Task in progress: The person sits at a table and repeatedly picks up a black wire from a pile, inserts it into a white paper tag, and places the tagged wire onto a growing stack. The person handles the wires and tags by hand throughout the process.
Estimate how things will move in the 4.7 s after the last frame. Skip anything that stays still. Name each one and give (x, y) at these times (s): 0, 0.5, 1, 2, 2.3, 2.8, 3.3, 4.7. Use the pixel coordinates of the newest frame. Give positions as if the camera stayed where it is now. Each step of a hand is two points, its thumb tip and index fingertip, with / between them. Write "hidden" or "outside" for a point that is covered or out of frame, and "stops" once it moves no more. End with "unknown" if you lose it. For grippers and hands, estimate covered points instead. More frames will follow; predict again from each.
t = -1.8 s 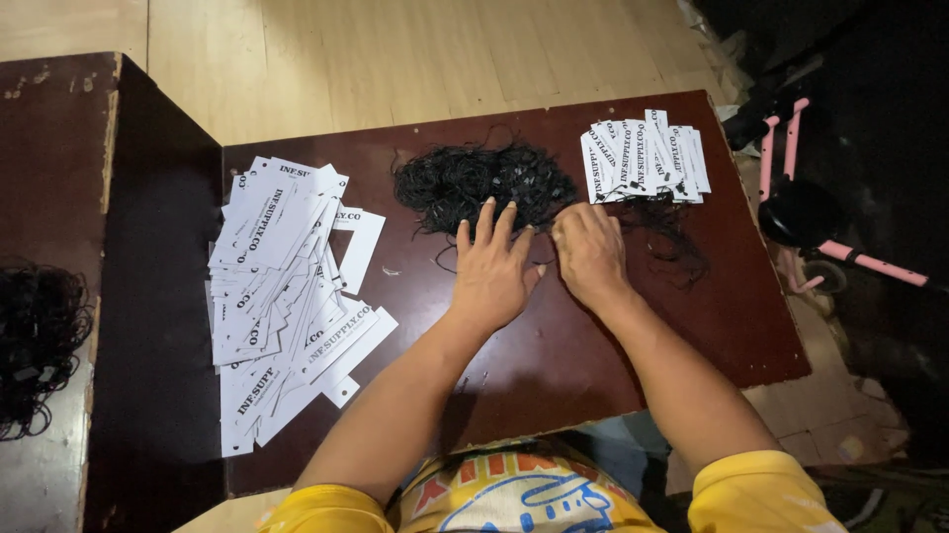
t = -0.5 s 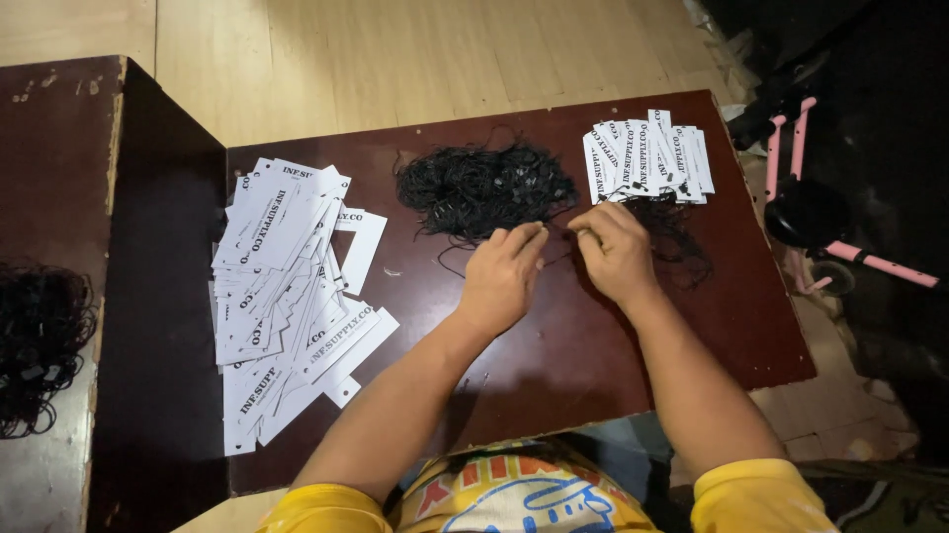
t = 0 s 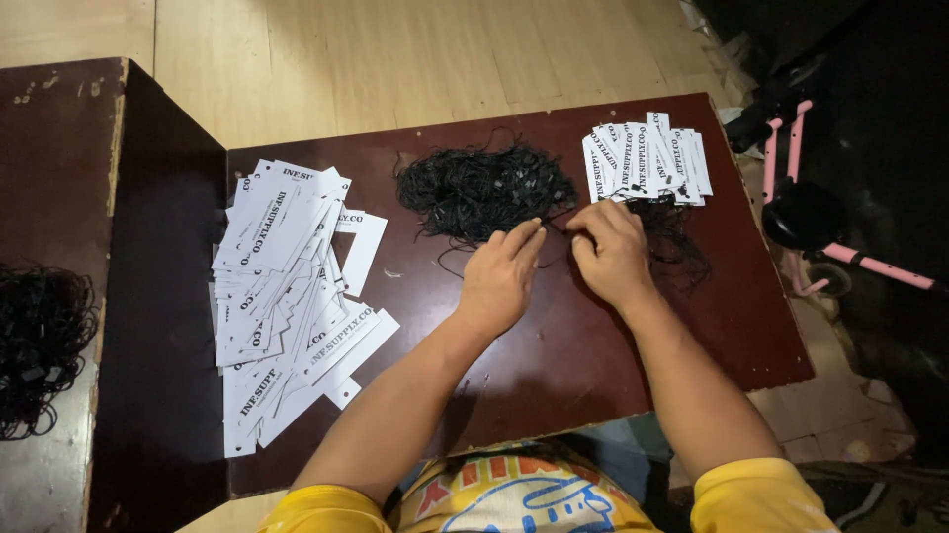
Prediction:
thin black wire: (558, 228) (549, 233) (546, 240) (547, 247) (541, 241) (542, 245) (543, 249) (548, 252)
left hand: (533, 256)/(543, 231) (536, 261)/(546, 238) (533, 256)/(550, 243) (543, 266)/(553, 253) (526, 250)/(535, 238) (529, 253)/(547, 238) (539, 264)/(540, 223) (465, 224)/(465, 224)
right hand: (578, 236)/(570, 227) (558, 237)/(556, 241) (554, 240)/(543, 218) (554, 241)/(538, 238) (556, 237)/(551, 236) (549, 245)/(547, 242) (548, 243)/(546, 243) (571, 227)/(573, 234)

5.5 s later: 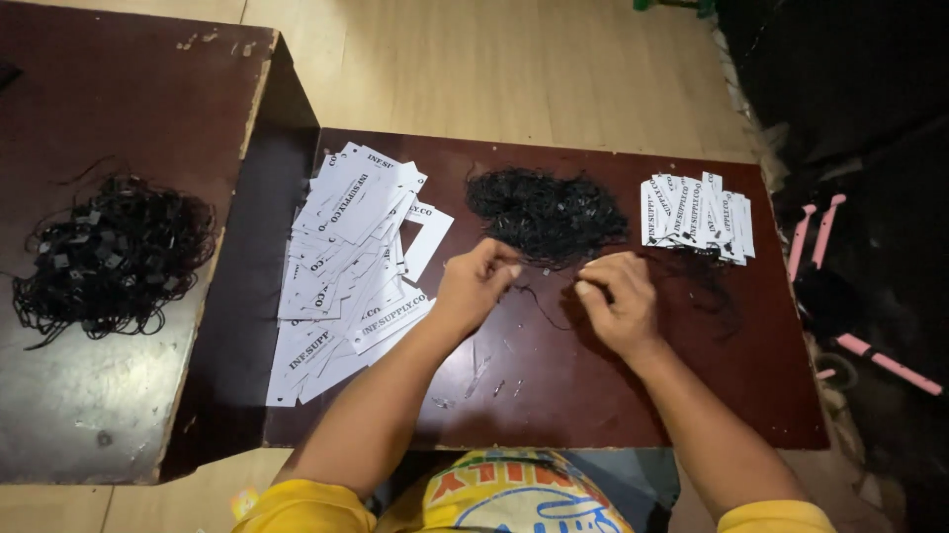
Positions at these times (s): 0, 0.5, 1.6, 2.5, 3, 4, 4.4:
white paper tag: hidden hidden hidden hidden (377, 216) (455, 246) (454, 260)
thin black wire: (549, 308) (519, 288) (508, 284) stops
left hand: (516, 271)/(516, 258) (522, 275)/(524, 260) (499, 259)/(493, 260) (377, 228)/(352, 222) (386, 235)/(359, 232) (457, 265)/(456, 235) (460, 277)/(451, 268)
right hand: (579, 280)/(581, 277) (522, 286)/(525, 288) (518, 290)/(516, 295) (510, 302)/(507, 309) stops

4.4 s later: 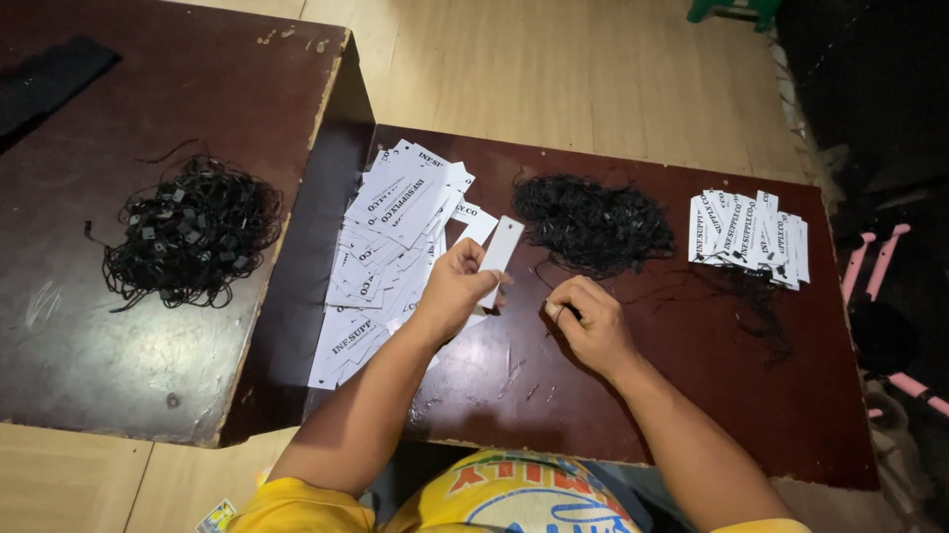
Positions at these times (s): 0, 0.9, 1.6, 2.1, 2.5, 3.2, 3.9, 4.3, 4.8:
white paper tag: (497, 262) (517, 302) (537, 308) (538, 319) (570, 334) (531, 324) (532, 330) (525, 344) (527, 334)
thin black wire: (546, 296) (550, 302) (557, 301) (561, 303) (555, 298) (556, 300) (558, 311) (552, 317) (550, 318)
left hand: (502, 279)/(494, 270) (517, 290)/(538, 263) (543, 309)/(556, 278) (546, 319)/(559, 286) (547, 322)/(548, 307) (546, 304)/(548, 287) (551, 313)/(555, 295) (544, 307)/(549, 304) (543, 309)/(545, 312)
right hand: (550, 303)/(549, 311) (555, 299)/(552, 306) (564, 290)/(564, 294) (566, 290)/(565, 296) (562, 296)/(558, 302) (566, 293)/(566, 296) (562, 295)/(560, 297) (555, 304)/(553, 308) (553, 309)/(556, 314)

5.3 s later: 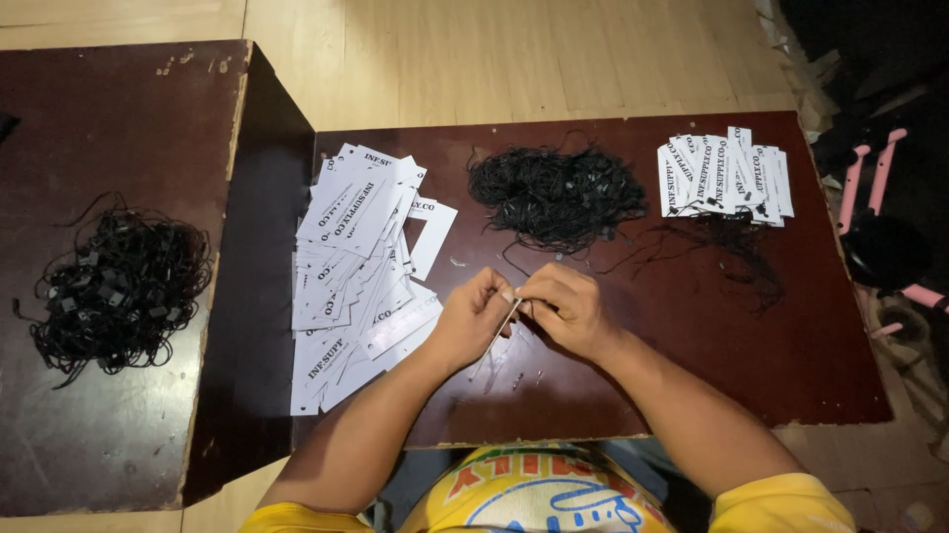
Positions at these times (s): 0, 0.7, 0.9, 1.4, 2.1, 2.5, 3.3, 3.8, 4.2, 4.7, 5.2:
white paper tag: (500, 330) (504, 342) (502, 329) (513, 342) (524, 318) (549, 312) (580, 273) (578, 272) (572, 267) (525, 300) (526, 260)
thin black wire: (520, 302) (520, 296) (522, 289) (508, 290) (498, 277) (505, 289) (525, 283) (527, 279) (516, 265) (522, 303) (500, 292)
left hand: (510, 292)/(513, 299) (496, 284)/(499, 293) (495, 282)/(496, 289) (493, 276)/(495, 283) (451, 255)/(451, 263) (480, 272)/(477, 276) (497, 290)/(492, 299) (466, 281)/(462, 292) (472, 274)/(468, 283) (533, 308)/(526, 292) (502, 285)/(498, 271)
right hand: (522, 295)/(516, 294) (530, 300)/(526, 298) (535, 300)/(532, 295) (521, 313)/(517, 294) (538, 280)/(527, 268) (554, 276)/(536, 279) (566, 257)/(568, 231) (563, 259)/(565, 241) (572, 258)/(566, 238) (533, 297)/(531, 292) (521, 296)/(522, 289)

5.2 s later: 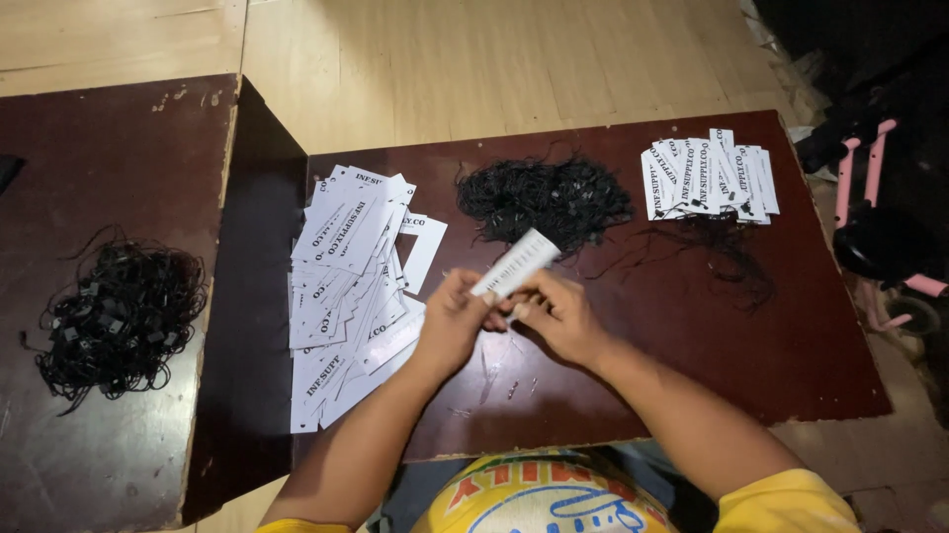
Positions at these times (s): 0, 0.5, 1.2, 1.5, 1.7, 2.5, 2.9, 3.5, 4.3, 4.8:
white paper tag: (515, 269) (538, 285) (581, 228) (599, 210) (623, 196) (730, 159) (792, 169) (775, 180) (765, 179) (765, 179)
thin black wire: (491, 302) (500, 309) (536, 298) (557, 269) (574, 269) (659, 243) (723, 242) (720, 246) hidden hidden
left hand: (493, 296)/(489, 282) (508, 308)/(511, 313) (518, 316)/(522, 309) (549, 289)/(545, 274) (578, 290)/(574, 262) (572, 307)/(575, 288) (569, 308)/(574, 288) (569, 307)/(572, 288) (570, 309)/(574, 288) (563, 296)/(569, 279)
right hand: (511, 306)/(512, 298) (516, 307)/(518, 306) (556, 260)/(559, 253) (577, 237)/(573, 244) (596, 228)/(592, 231) (699, 197)/(720, 180) (780, 202)/(791, 189) (773, 207)/(780, 203) (751, 202)/(773, 195) (629, 224)/(624, 219)

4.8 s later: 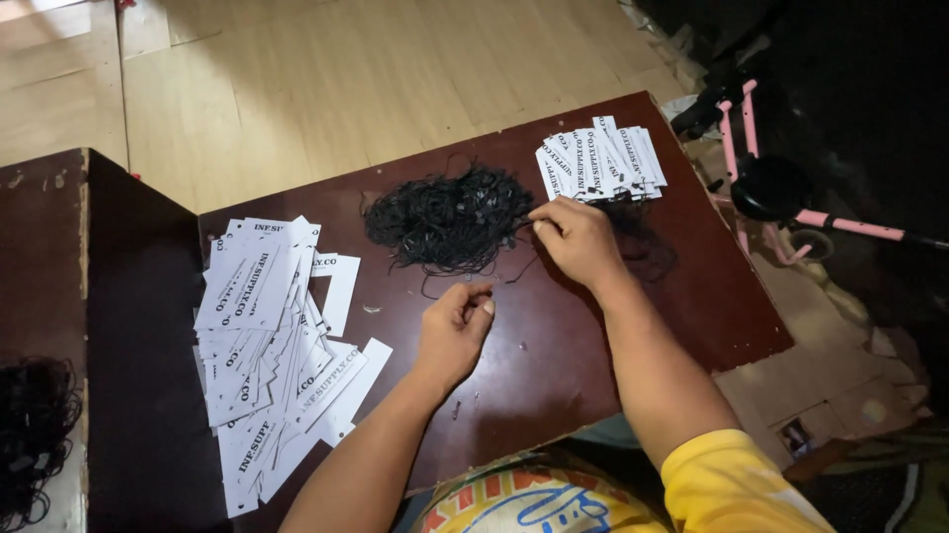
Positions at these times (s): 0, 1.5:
left hand: (488, 306)/(491, 288) (515, 299)/(511, 277)

